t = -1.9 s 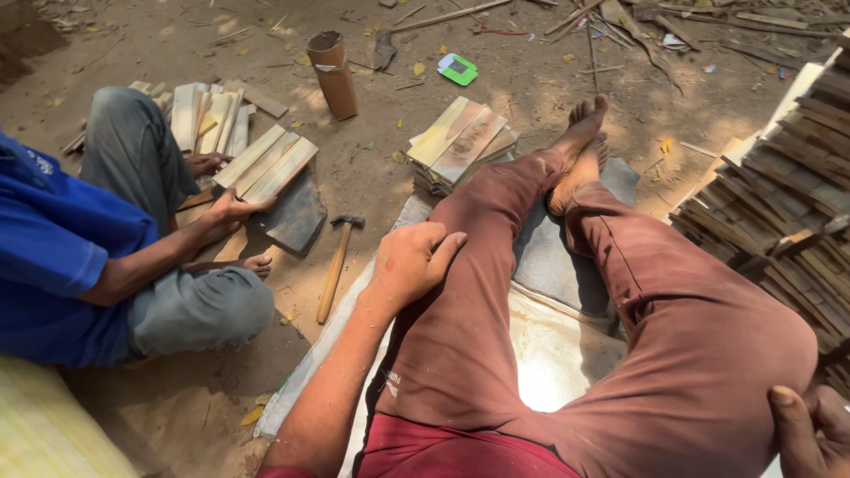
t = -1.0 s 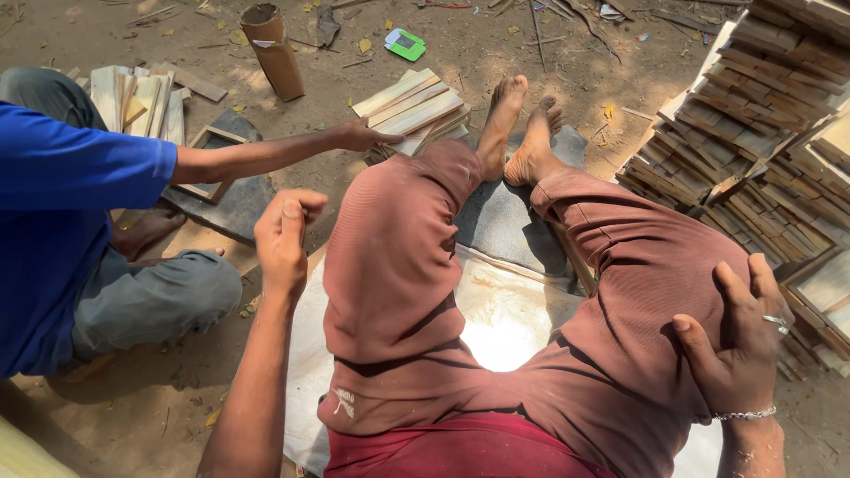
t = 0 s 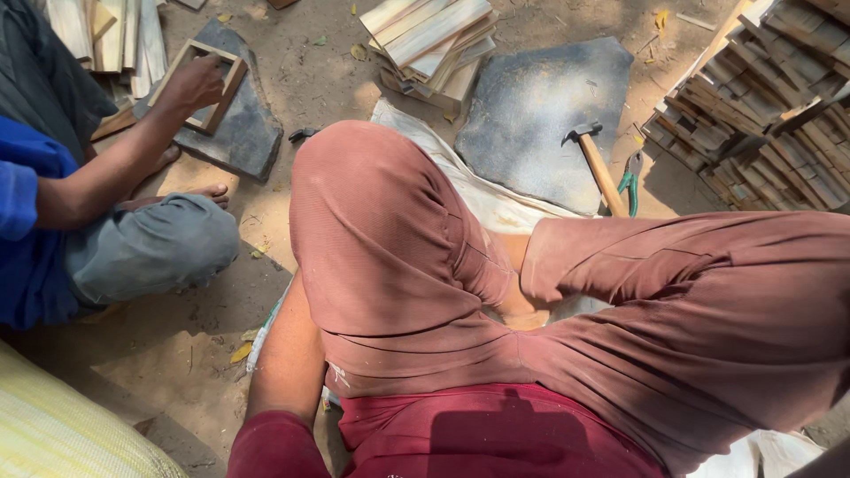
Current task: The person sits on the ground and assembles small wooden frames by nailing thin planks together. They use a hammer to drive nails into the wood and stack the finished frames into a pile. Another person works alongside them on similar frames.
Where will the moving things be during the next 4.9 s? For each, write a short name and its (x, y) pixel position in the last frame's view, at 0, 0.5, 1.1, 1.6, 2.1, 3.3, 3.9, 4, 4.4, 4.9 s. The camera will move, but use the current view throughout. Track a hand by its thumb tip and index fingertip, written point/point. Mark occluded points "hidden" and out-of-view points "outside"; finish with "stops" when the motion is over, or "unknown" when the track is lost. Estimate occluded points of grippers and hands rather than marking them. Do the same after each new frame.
claw hammer with wooden handle: (599, 170) (599, 170) (602, 133) (625, 136) (565, 195) (517, 254) stops
left hand: (331, 158)/(370, 152) (314, 141)/(336, 140) (404, 125)/(385, 108) (412, 130)/(392, 114) (452, 132)/(436, 112) (468, 177)/(458, 163) (443, 50)/(396, 27) (429, 50)/(371, 20) (424, 59)/(360, 27) (425, 55)/(366, 18)
right hand: (775, 283)/(814, 253) (689, 196)/(709, 182) (601, 139)/(615, 137) (601, 125)/(607, 128) (552, 204)/(552, 203) (527, 219)/(534, 208) (518, 135)/(520, 124) (510, 91)/(511, 78) (462, 7)/outside (458, 4)/outside

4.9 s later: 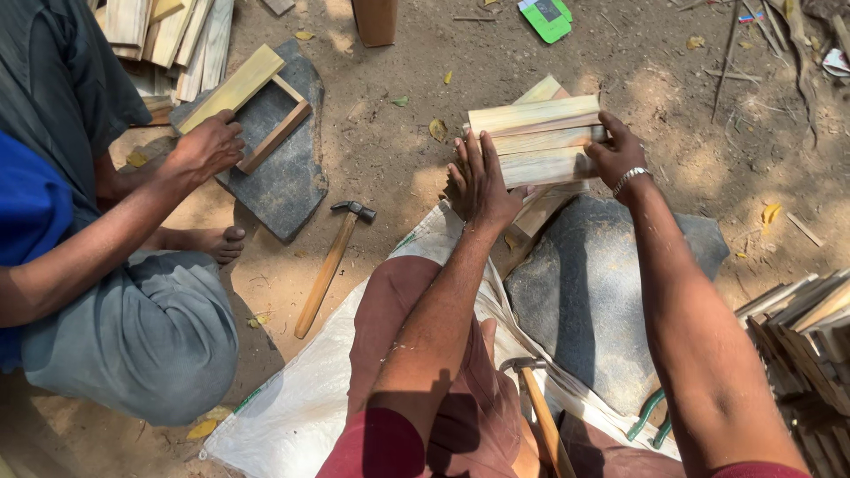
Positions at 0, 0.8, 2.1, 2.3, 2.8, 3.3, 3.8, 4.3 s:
claw hammer with wooden handle: (539, 412) (539, 412) (539, 412) (539, 412) (539, 412) (538, 417) (591, 451) (644, 420)
wide pale wooden plank: (545, 167) (616, 333) (634, 338) (634, 342) (688, 376) (710, 378) (710, 378) (668, 363)
narrow wooden plank with brown streak: (542, 139) (624, 308) (637, 318) stops
yellowish wooden plank with brown edge: (534, 116) (639, 289) (651, 298) stops
left hand: (532, 190)/(483, 132) (583, 339)/(588, 271) (576, 313)/(572, 288) (574, 316)/(570, 296) (637, 317)/(632, 295) (710, 305)/(709, 297) (691, 301)/(696, 295) (642, 341)/(644, 340)
right hand: (592, 148)/(604, 117) (634, 377)/(684, 345) (660, 372)/(693, 357) (660, 367)/(679, 358) (661, 396)/(693, 385) (586, 458)/(598, 417) (635, 477)/(632, 444) (667, 448)/(692, 424)

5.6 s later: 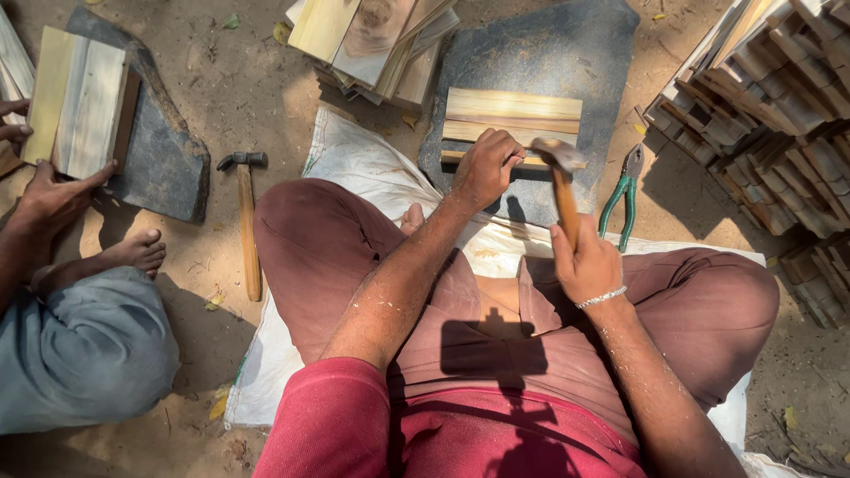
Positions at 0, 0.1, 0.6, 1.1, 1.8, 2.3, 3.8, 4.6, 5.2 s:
claw hammer with wooden handle: (566, 206) (561, 207) (578, 211) (550, 211) (572, 210) (545, 197) (579, 159) (688, 97) (590, 148)
wide pale wooden plank: (511, 161) (512, 167) (514, 160) (513, 166) (514, 181) (513, 185) stops
narrow wooden plank with brown streak: (511, 135) (511, 135) (511, 135) (511, 135) (511, 135) (511, 135) (512, 160) (522, 160) (520, 164)
left hand: (519, 164)/(517, 163) (519, 161)/(517, 159) (517, 163)/(516, 162) (512, 167)/(516, 145) (511, 178)/(512, 157) (511, 206)/(510, 182) (475, 174)/(460, 151) (511, 191)/(512, 175) (501, 209)/(517, 172)
right hand: (557, 235)/(572, 236) (557, 232)/(574, 236) (557, 229)/(573, 226) (559, 235)/(574, 237) (554, 225)/(560, 235) (548, 225)/(566, 185) (555, 191)/(582, 178) (644, 112)/(658, 111) (593, 177)/(597, 165)

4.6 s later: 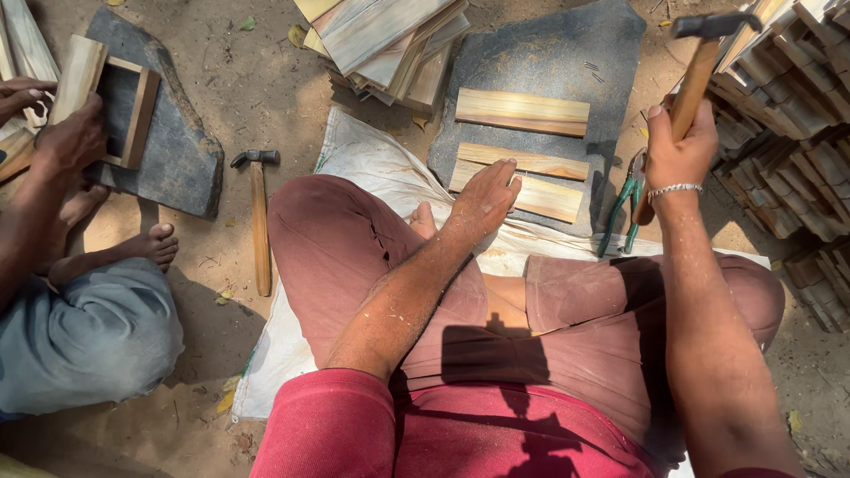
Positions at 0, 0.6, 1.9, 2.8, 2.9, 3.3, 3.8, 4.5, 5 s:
claw hammer with wooden handle: (688, 100) (591, 150) (608, 184) (602, 206) (598, 204) (597, 205) (592, 209) (599, 208) (599, 209)
wide pale wooden plank: (518, 191) (512, 191) (529, 166) (540, 169) (539, 168) stops
narrow wooden plank with brown streak: (523, 162) (521, 165) (529, 159) (541, 160) (539, 161) stops
left hand: (512, 192)/(514, 177) (502, 210)/(518, 173) (481, 167)/(495, 146) (497, 167)/(495, 165) (504, 170)/(497, 164) (560, 87)/(565, 80) (578, 77)/(584, 68) (537, 155)/(537, 154) (540, 158)/(539, 157)
right hand: (645, 114)/(659, 113) (594, 179)/(598, 167) (587, 210)/(602, 216) (585, 232)/(603, 237) (586, 231)/(604, 237) (584, 236)/(601, 241) stops

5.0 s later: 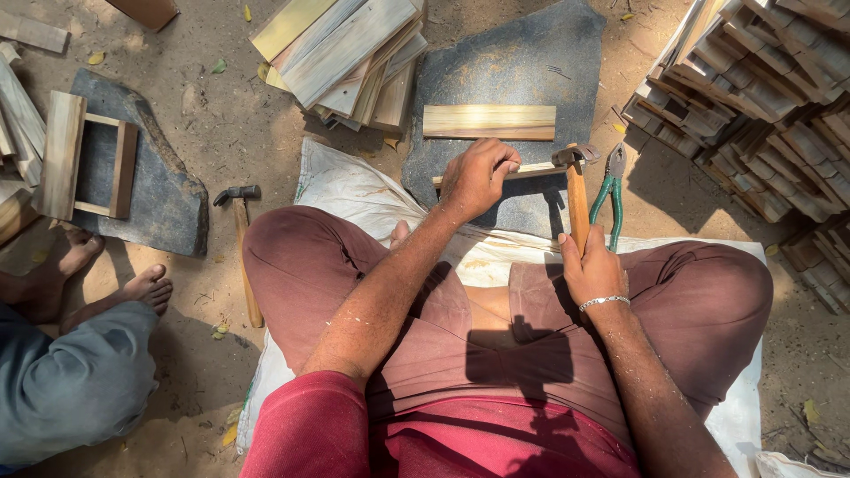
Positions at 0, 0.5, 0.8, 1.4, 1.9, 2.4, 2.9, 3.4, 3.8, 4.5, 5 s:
claw hammer with wooden handle: (578, 210) (556, 206) (560, 207) (669, 251) (560, 200) (574, 195) (555, 147) (557, 153) (558, 157) (554, 153) (588, 134)
wide pale wooden plank: (511, 178) (511, 176) (511, 177) (510, 176) (507, 188) (517, 198) (496, 195) (500, 201) (503, 203) stops
yellowish wooden plank with brown edge: (489, 122) (489, 122) (489, 122) (489, 122) (489, 122) (502, 123) (491, 136) (504, 143) stops
left hand: (513, 166)/(512, 165) (513, 169)/(513, 166) (514, 168)/(512, 165) (510, 180)/(508, 148) (505, 184)/(502, 157) (505, 169)/(500, 131) (455, 168)/(444, 141) (457, 170)/(442, 146) (457, 172)/(445, 148) (456, 171)/(440, 142) (495, 213)/(492, 160)
right hand: (564, 237)/(582, 243) (561, 242)/(578, 247) (562, 241)/(585, 248) (585, 243)/(594, 243) (556, 231)/(573, 232) (556, 210)/(561, 215) (538, 179)/(555, 162) (542, 184)/(563, 166) (541, 187)/(566, 169) (539, 186)/(565, 165) (574, 158)/(583, 146)

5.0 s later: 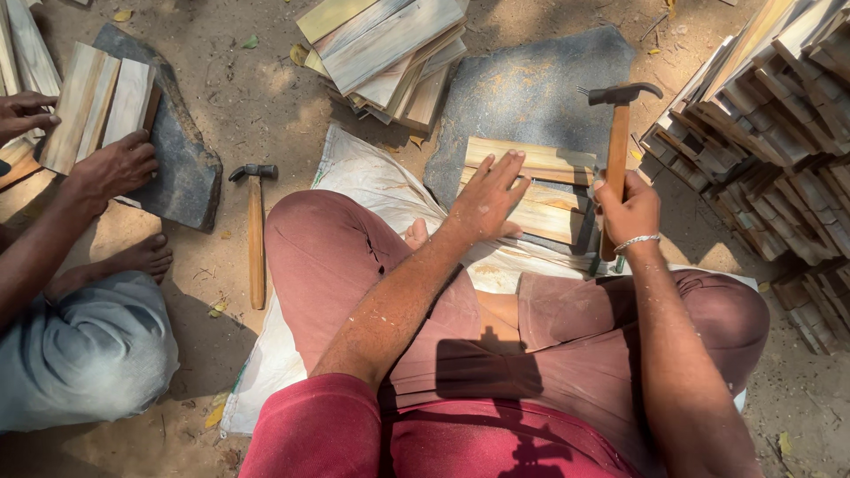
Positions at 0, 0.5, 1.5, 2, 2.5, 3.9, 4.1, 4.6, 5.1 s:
claw hammer with wooden handle: (616, 159) (658, 69) (659, 207) (656, 245) (634, 235) (578, 262) (599, 246) (607, 177) (585, 256)
wide pale wooden plank: (527, 218) (525, 220) (553, 209) (545, 212) (541, 213) (502, 173) (526, 157) (527, 150) (516, 144)
narrow wooden plank with brown streak: (530, 193) (530, 195) (559, 198) (552, 203) (547, 205) (519, 153) (551, 151) (551, 144) (545, 137)
yellowish wooden plank with brown edge: (531, 161) (533, 164) (566, 188) (560, 194) (554, 197) (540, 127) (584, 143) (580, 137) (576, 129)
left hand: (515, 228)/(517, 174) (515, 236)/(525, 191) (482, 178)/(496, 172) (482, 188)/(501, 176) (481, 184)/(495, 175) (500, 136)/(482, 117) (543, 141)/(534, 115) (537, 142)/(532, 130) (512, 160)/(518, 131)
right hand: (600, 181)/(609, 171) (641, 120)/(649, 108) (623, 213)/(633, 216) (630, 278)/(644, 271) (613, 268)/(630, 272) (571, 257)/(562, 271) (586, 264)/(582, 271) (605, 227)/(627, 221) (569, 281)/(565, 280)

